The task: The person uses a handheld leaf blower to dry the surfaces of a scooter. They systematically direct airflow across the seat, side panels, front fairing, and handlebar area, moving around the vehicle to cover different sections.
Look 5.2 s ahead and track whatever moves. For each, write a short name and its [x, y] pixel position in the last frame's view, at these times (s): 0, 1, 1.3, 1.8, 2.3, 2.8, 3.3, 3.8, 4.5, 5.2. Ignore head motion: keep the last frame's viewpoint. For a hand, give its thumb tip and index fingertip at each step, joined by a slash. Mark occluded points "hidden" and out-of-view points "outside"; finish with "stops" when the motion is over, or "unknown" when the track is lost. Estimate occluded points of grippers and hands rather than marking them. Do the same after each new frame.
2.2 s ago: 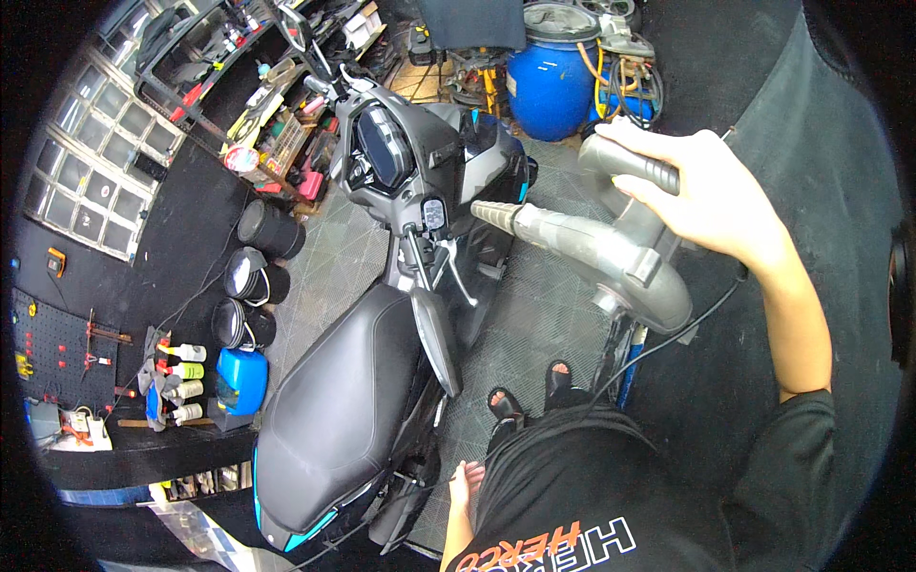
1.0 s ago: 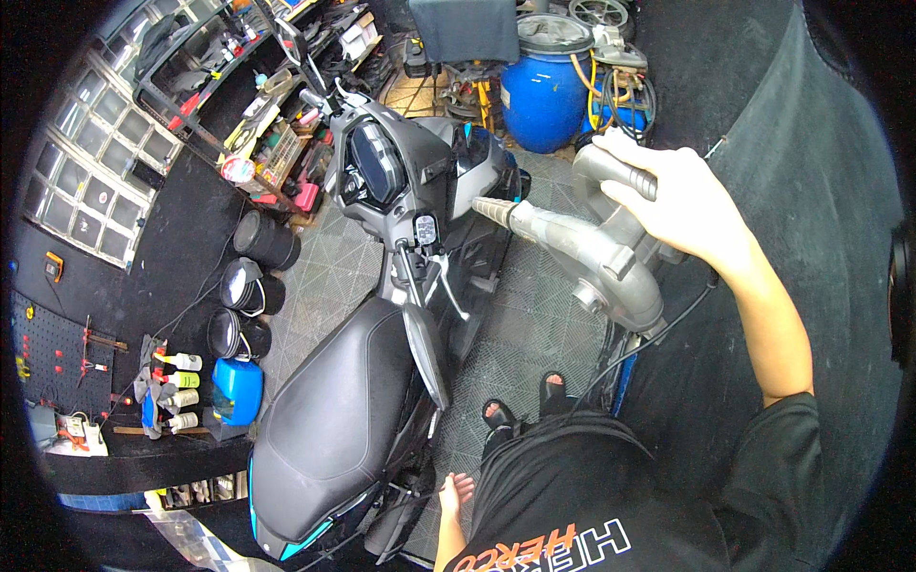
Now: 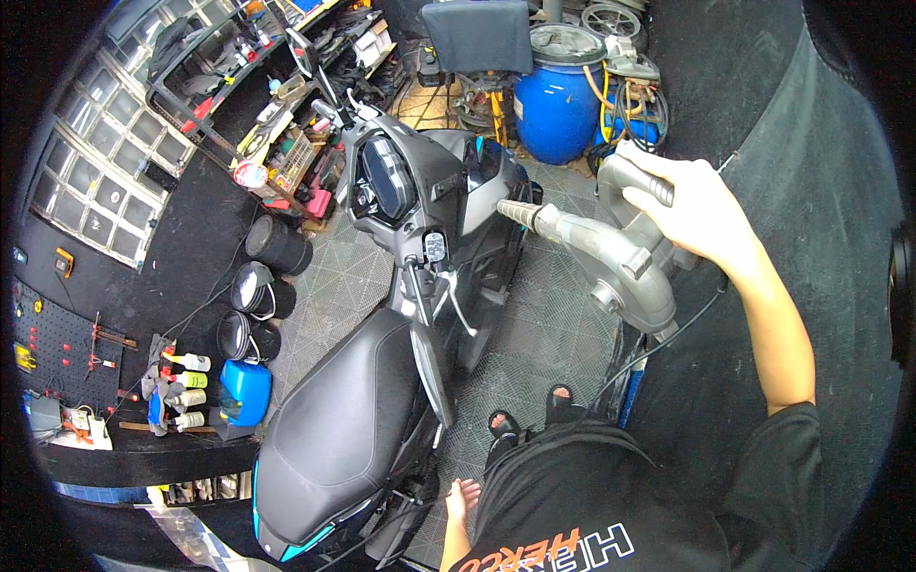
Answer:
grey handheld leaf blower: [618, 260] [628, 251] [630, 245] [633, 239] [636, 236] [646, 221] [639, 198] [617, 212] [539, 183] [544, 125]
black power cord: [630, 366] [635, 358] [636, 352] [639, 346] [641, 343] [653, 330] [521, 390] [460, 409] [364, 429] [385, 427]
left hand: [454, 480]/[471, 480] [455, 478]/[472, 478] [455, 478]/[473, 478] [456, 477]/[473, 477] [457, 476]/[475, 476] [466, 476]/[475, 473] [480, 480]/[482, 477] [440, 458]/[447, 459] [442, 472]/[449, 471] [469, 459]/[477, 456]
right hand: [637, 196]/[629, 157] [646, 188]/[638, 152] [646, 185]/[640, 151] [647, 177]/[642, 145] [650, 173]/[644, 144] [659, 163]/[653, 130] [641, 140]/[626, 102] [629, 121]/[612, 79] [535, 79]/[534, 44] [524, 25]/[513, 8]

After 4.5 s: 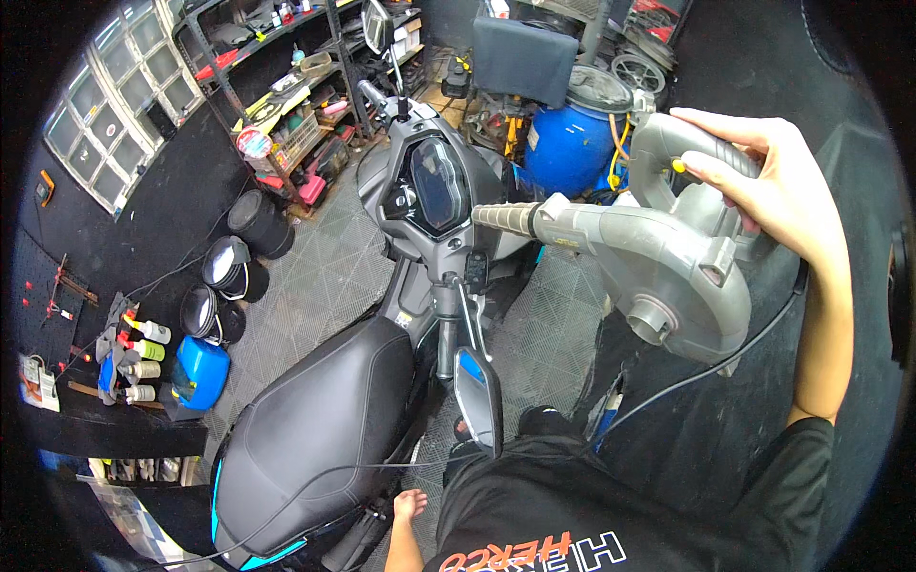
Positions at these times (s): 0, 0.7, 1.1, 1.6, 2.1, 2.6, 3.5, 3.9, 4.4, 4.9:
grey handheld leaf blower: [658, 250] [664, 198] [668, 184] [669, 175] [641, 137] [641, 128] [673, 170] [680, 181] [681, 204] [670, 206]
black power cord: [437, 463] [467, 462] [474, 454] [471, 431] [459, 440] [446, 422] [465, 461] [483, 453] [492, 463] [487, 460]
left hand: [414, 491]/[420, 490] [444, 480]/[451, 478] [459, 488]/[466, 487] [469, 485]/[475, 483] [473, 487]/[479, 485] [463, 486]/[469, 483] stops
right hand: [692, 169]/[683, 130] [683, 112]/[664, 84] [680, 100]/[661, 72] [679, 92]/[658, 66] [653, 55]/[634, 31] [650, 43]/[631, 24] [680, 82]/[659, 65] [691, 100]/[669, 77] [699, 131]/[678, 105] [689, 133]/[667, 106]

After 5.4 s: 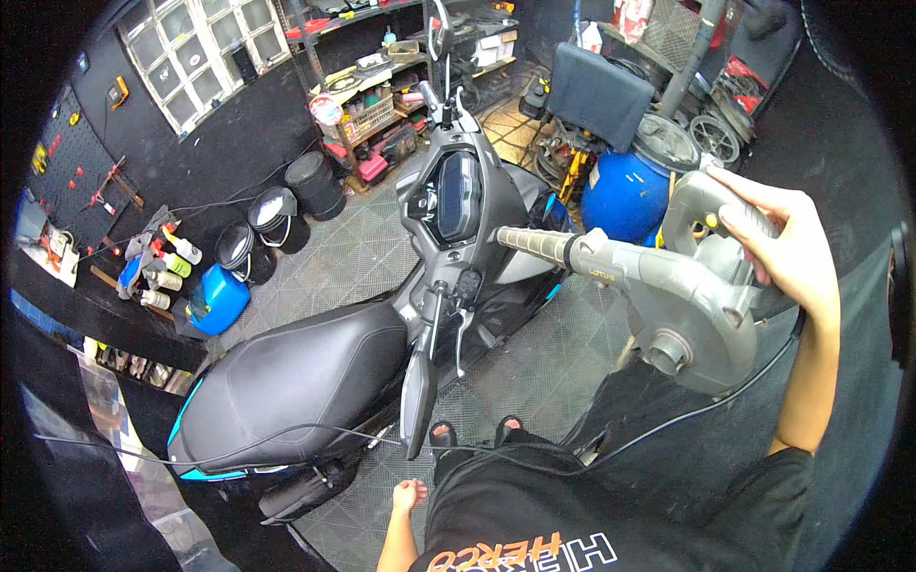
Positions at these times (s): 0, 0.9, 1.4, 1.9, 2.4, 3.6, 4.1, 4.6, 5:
grey handheld leaf blower: [676, 289] [612, 376] [562, 422] [549, 452] [602, 434] [577, 411] [539, 419] [556, 429] [599, 398]
black power cord: [386, 440] [349, 432] [404, 382] [400, 387] [442, 403] [398, 459] [364, 515] [362, 526] [387, 504]
left hand: [415, 479]/[421, 484] [381, 383]/[402, 383] [404, 335]/[443, 334] [417, 332]/[452, 330] [454, 344]/[477, 345] [405, 432]/[413, 443] [397, 509]/[402, 499] [399, 506]/[403, 496] [417, 491]/[420, 492]
right hand: [725, 220]/[715, 176] [673, 306]/[667, 242] [612, 366]/[614, 311] [584, 408]/[587, 355] [635, 382]/[650, 339] [596, 403]/[604, 393] [558, 412]/[562, 398] [570, 414]/[572, 404] [609, 396]/[616, 383]

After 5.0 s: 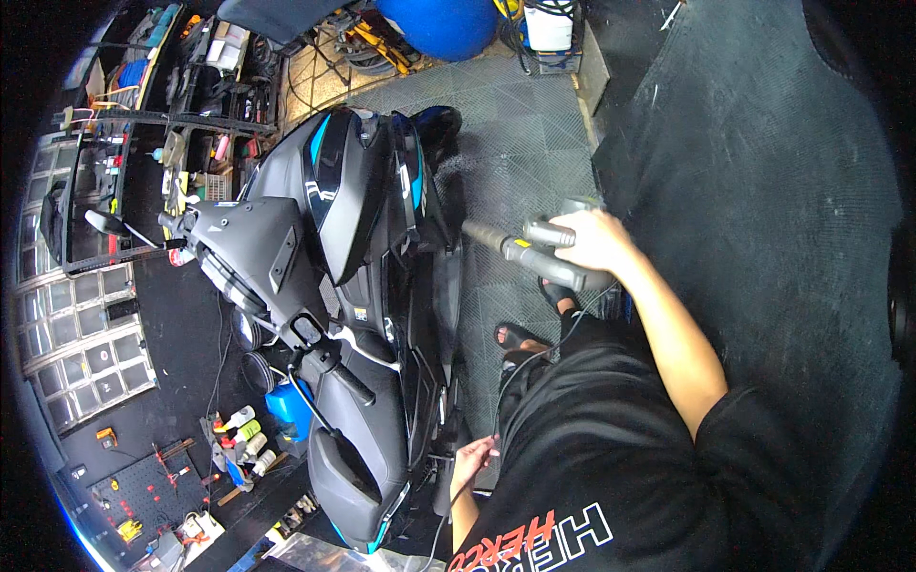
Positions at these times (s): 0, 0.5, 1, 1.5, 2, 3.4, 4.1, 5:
grey handheld leaf blower: [551, 260] [538, 210] [520, 185] [495, 72] [467, 23] [467, 36] stops
black power cord: [475, 472] [462, 455] [457, 450] [486, 439] [511, 411] [522, 397] [527, 401] [530, 395]
left hand: [489, 443]/[495, 439] [478, 418]/[483, 418] [472, 428]/[479, 421] [502, 413]/[507, 402] [520, 393]/[520, 384] [518, 393]/[522, 383] [522, 394]/[526, 386] [524, 386]/[530, 380]
right hand: [561, 249]/[558, 225] [551, 164]/[546, 131] [501, 140]/[535, 120] [481, 32]/[497, 17] [445, 1]/outside [455, 14]/[462, 7] [452, 15]/[451, 9] [449, 12]/[460, 4]

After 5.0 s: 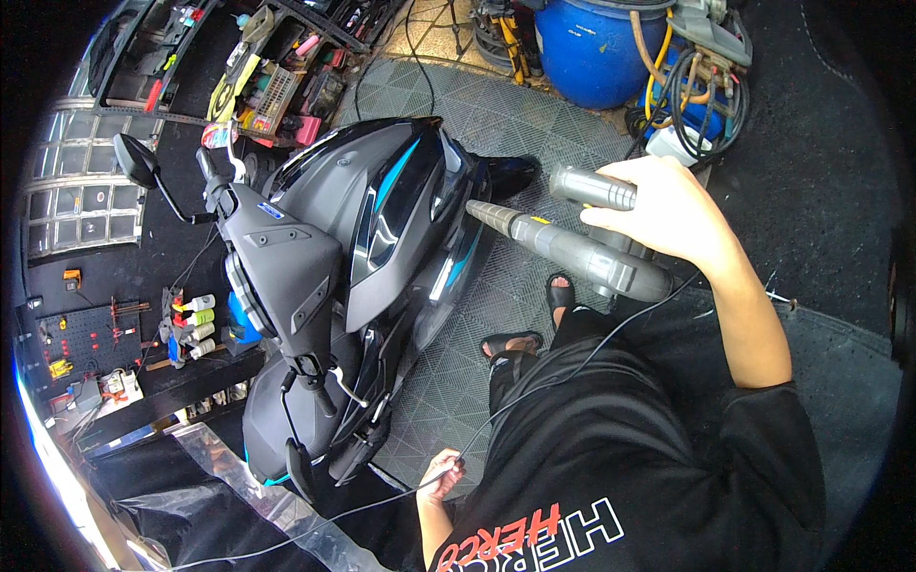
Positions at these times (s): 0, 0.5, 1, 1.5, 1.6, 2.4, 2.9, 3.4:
grey handheld leaf blower: [587, 255] [587, 232] [571, 201] [555, 175] [548, 168] [492, 280] [358, 341] [296, 419]
black power cord: [451, 468] [451, 465] [446, 465] [444, 459] [444, 459] [401, 429] [376, 423] [368, 407]
left hand: [450, 460]/[457, 456] [448, 459]/[455, 453] [446, 455]/[451, 453] [446, 450]/[450, 448] [441, 449]/[445, 447] [404, 415]/[418, 384] [393, 348]/[399, 332] [374, 318]/[357, 298]
right hand: [598, 216]/[617, 199] [591, 187]/[607, 169] [568, 156]/[584, 142] [548, 135]/[561, 121] [545, 132]/[558, 113] [523, 181]/[502, 112] [339, 298]/[275, 137] [252, 433]/[195, 287]

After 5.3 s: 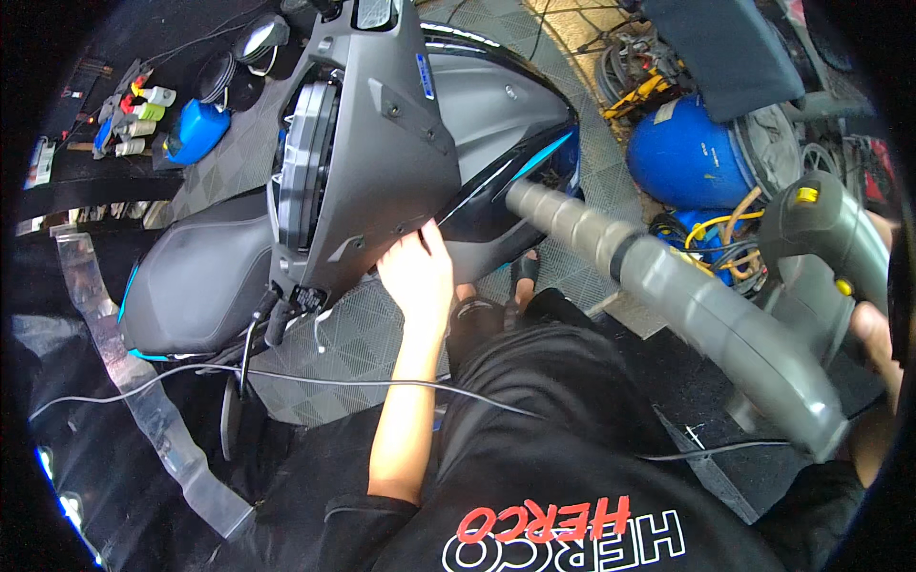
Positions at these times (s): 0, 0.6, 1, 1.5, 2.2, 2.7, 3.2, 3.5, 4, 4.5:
grey handheld leaf blower: [737, 329] [757, 298] [763, 219] [795, 236] [791, 203] [800, 345] [780, 357] [811, 370] [794, 371] [819, 316]
black power cord: [415, 383] [408, 345] [408, 338] [412, 324] [422, 290] [415, 366] [395, 323] [371, 319] [371, 355] [343, 344]
left hand: [435, 218]/[420, 228] [424, 228]/[418, 235] [424, 227]/[419, 236] [420, 228]/[413, 236] [443, 242]/[416, 231] [438, 250]/[427, 229] [428, 196]/[414, 153] [431, 203]/[436, 152] [439, 229]/[445, 177] [407, 187]/[408, 151]
right hand: [849, 331]/[851, 243] [850, 247]/[853, 193] unknown

